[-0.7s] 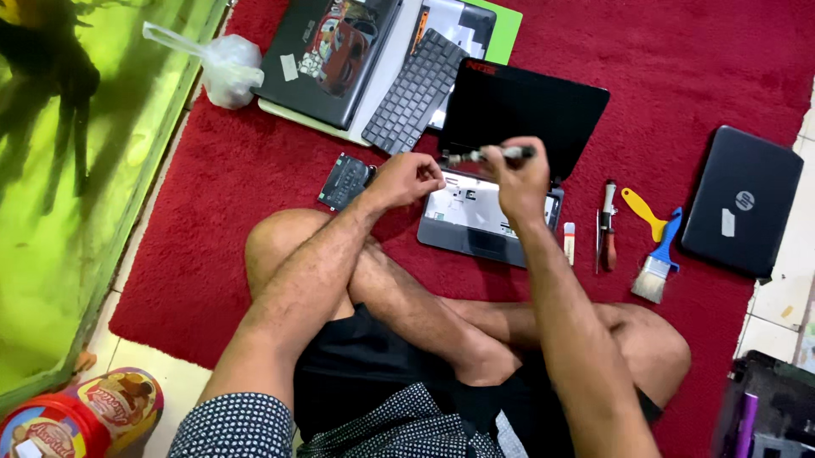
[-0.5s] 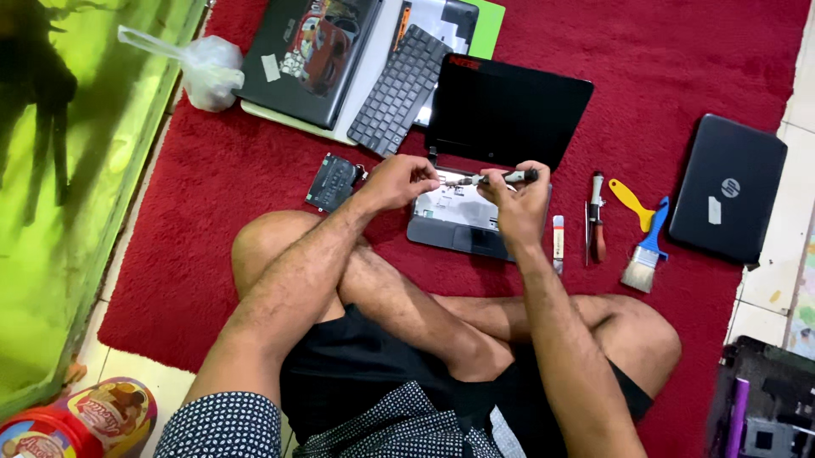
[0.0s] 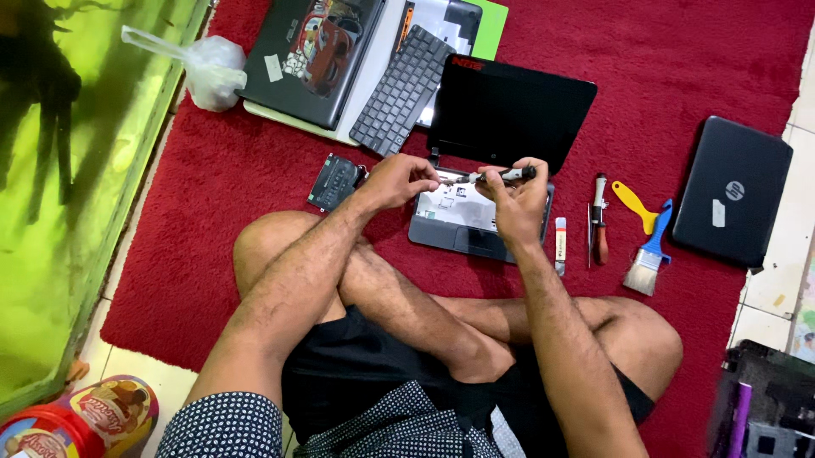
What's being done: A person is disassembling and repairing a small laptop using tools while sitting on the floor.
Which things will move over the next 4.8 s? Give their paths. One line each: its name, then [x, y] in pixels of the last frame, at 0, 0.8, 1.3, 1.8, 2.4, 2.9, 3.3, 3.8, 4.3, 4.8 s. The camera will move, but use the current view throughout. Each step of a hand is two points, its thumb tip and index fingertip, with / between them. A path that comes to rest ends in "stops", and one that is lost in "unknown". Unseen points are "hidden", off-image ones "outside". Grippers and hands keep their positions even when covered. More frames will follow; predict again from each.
black and silver precision screwdriver: [494, 176] [471, 165] [468, 164] [465, 166] hidden hidden hidden [452, 167] [562, 233] [521, 237]
left hand: [438, 188]/[440, 184] [424, 210]/[456, 169] [421, 210]/[455, 169] [421, 211]/[452, 172] [383, 174]/[379, 177] [386, 189]/[377, 180] [387, 185]/[380, 180] [392, 185]/[379, 185] [433, 195]/[432, 198] [461, 237]/[463, 231]
right hand: [493, 169]/[518, 163] [459, 171]/[470, 157] [456, 172]/[465, 157] [455, 174]/[462, 160] [452, 174]/[450, 168] [453, 173]/[445, 159] [452, 175]/[444, 153] [452, 178]/[448, 150] [556, 231]/[593, 214] [522, 236]/[546, 225]

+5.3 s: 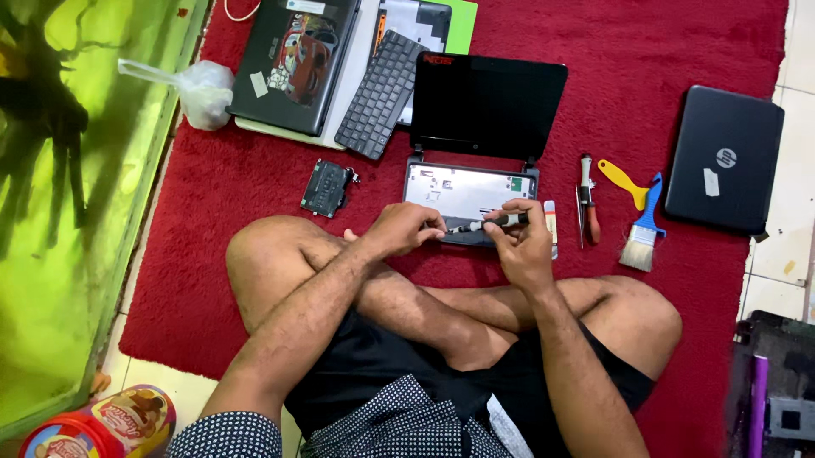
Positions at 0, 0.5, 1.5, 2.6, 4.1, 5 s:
black and silver precision screwdriver: [490, 223] [437, 194] [412, 200] hidden [398, 212] [394, 210]
left hand: [443, 235]/[443, 233] [402, 218]/[423, 197] [397, 217]/[409, 205] [371, 180]/[389, 168] [411, 219]/[409, 214] [404, 222]/[400, 213]
right hand: [489, 223]/[508, 206] [427, 199]/[430, 188] [413, 202]/[411, 196] [408, 200]/[400, 190] [402, 200]/[394, 190] [402, 208]/[391, 193]

